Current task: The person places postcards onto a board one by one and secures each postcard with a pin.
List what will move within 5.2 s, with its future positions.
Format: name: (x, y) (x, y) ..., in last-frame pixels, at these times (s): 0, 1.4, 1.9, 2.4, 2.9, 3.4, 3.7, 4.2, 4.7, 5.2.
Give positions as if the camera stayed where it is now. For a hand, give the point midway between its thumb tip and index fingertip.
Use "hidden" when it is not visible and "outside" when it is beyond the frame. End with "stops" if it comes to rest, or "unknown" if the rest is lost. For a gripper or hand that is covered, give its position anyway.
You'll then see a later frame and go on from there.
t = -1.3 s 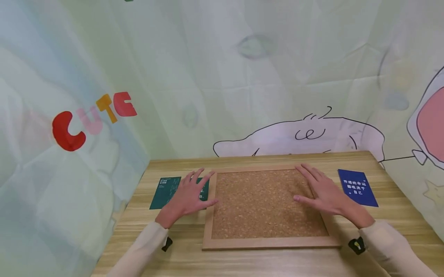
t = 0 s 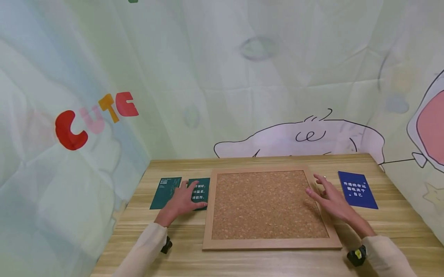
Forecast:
teal postcard with three lines of large white text: (198, 193) (195, 198) (194, 199) (195, 194) (195, 187) (203, 183) (213, 184) (228, 188) stops
left hand: (194, 192) (186, 194) (185, 194) (183, 192) (184, 182) (196, 178) (207, 182) (222, 186) stops

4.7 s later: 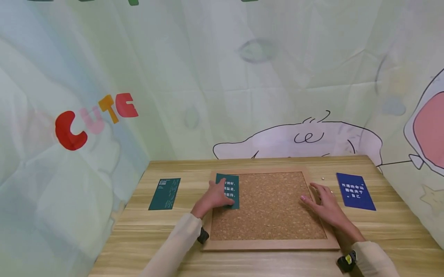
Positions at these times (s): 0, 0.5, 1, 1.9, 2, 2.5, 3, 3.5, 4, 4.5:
small silver pin: (332, 192) (332, 192) (332, 192) (332, 192) (332, 192) (329, 195) (323, 185) (290, 169) (258, 167) (239, 171)
right hand: (296, 189) (296, 189) (296, 190) (316, 188) (319, 192) (318, 195) (311, 186) (281, 168) (248, 167) (232, 172)

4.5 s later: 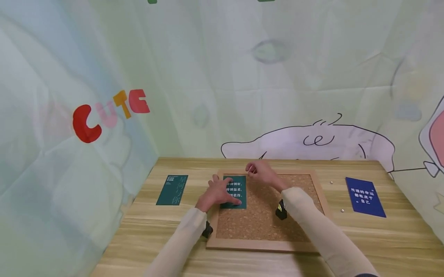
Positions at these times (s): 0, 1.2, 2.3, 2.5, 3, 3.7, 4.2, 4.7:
small silver pin: (247, 171) (242, 178) stops

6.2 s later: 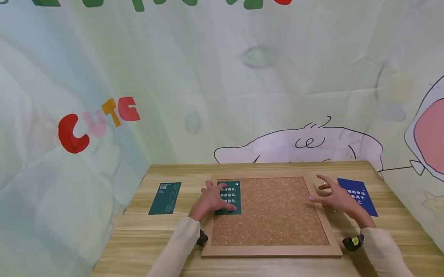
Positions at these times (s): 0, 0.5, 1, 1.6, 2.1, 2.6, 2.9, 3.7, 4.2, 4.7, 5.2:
dark green postcard with small text and outline lettering: (165, 199) (165, 199) (165, 199) (165, 199) (166, 199) (170, 205) (171, 204) (184, 193) (214, 187) (246, 190) (254, 196)
left hand: (222, 195) (222, 195) (222, 194) (199, 187) (169, 192) (167, 194) (168, 193) (180, 186) (207, 180) (238, 182) (246, 188)
right hand: (303, 185) (303, 191) stops

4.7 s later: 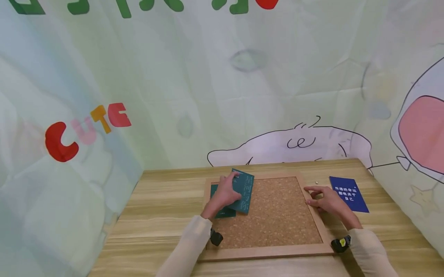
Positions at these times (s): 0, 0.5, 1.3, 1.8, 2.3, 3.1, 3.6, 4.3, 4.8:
dark green postcard with small text and outline lettering: (240, 192) (248, 198) (257, 200) stops
small silver pin: hidden hidden hidden hidden hidden hidden (328, 208) (328, 207) (323, 199)
left hand: (232, 184) (240, 190) (247, 192) stops
right hand: (296, 194) (296, 194) (296, 194) (296, 194) (296, 194) (298, 193) (317, 194) (317, 206) (312, 200)

